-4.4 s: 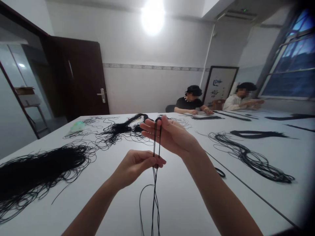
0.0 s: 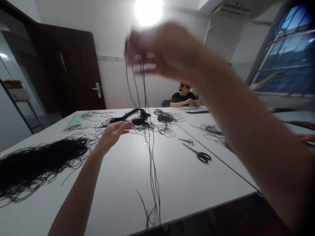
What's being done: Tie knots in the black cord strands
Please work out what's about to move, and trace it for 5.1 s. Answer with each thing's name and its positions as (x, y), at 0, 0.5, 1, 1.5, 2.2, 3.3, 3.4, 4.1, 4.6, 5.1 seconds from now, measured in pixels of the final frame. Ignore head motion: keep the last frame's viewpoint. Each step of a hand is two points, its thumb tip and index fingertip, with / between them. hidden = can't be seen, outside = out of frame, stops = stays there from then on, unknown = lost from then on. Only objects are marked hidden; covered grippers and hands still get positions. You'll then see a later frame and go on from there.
black cord strand with knot: (144, 82) (135, 131) (144, 134) (145, 136) (146, 139) stops
left hand: (129, 122)/(132, 125) (133, 130)/(136, 133) (141, 133)/(142, 142) (143, 139)/(142, 141) (144, 140)/(145, 143) (143, 141)/(144, 143) (143, 140)/(145, 143) (140, 141)/(145, 141) stops
right hand: (138, 34)/(127, 61) (136, 130)/(139, 136) (146, 133)/(146, 134) (148, 136)/(149, 136) (150, 135)/(152, 143) (149, 137)/(151, 143) (149, 138)/(151, 143) (150, 138)/(150, 140) stops

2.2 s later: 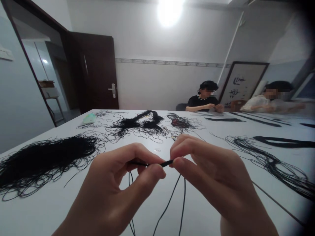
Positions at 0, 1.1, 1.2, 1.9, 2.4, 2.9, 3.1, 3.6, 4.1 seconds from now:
black cord strand with knot: (167, 163) (167, 162) (167, 162) (168, 162) (165, 161) (166, 160) (166, 160) (166, 156) (164, 147)
left hand: (162, 165)/(165, 172) (159, 163)/(162, 170) (160, 162)/(163, 169) (154, 161)/(164, 165) (152, 161)/(161, 165) (154, 161)/(164, 163) (154, 162)/(161, 166) (156, 157)/(162, 163) (155, 145)/(158, 155)
right hand: (173, 159)/(176, 173) (170, 161)/(174, 171) (170, 162)/(174, 171) (171, 162)/(173, 167) (168, 161)/(172, 165) (169, 161)/(171, 164) (169, 159)/(171, 164) (173, 154)/(175, 160) (170, 145)/(172, 153)

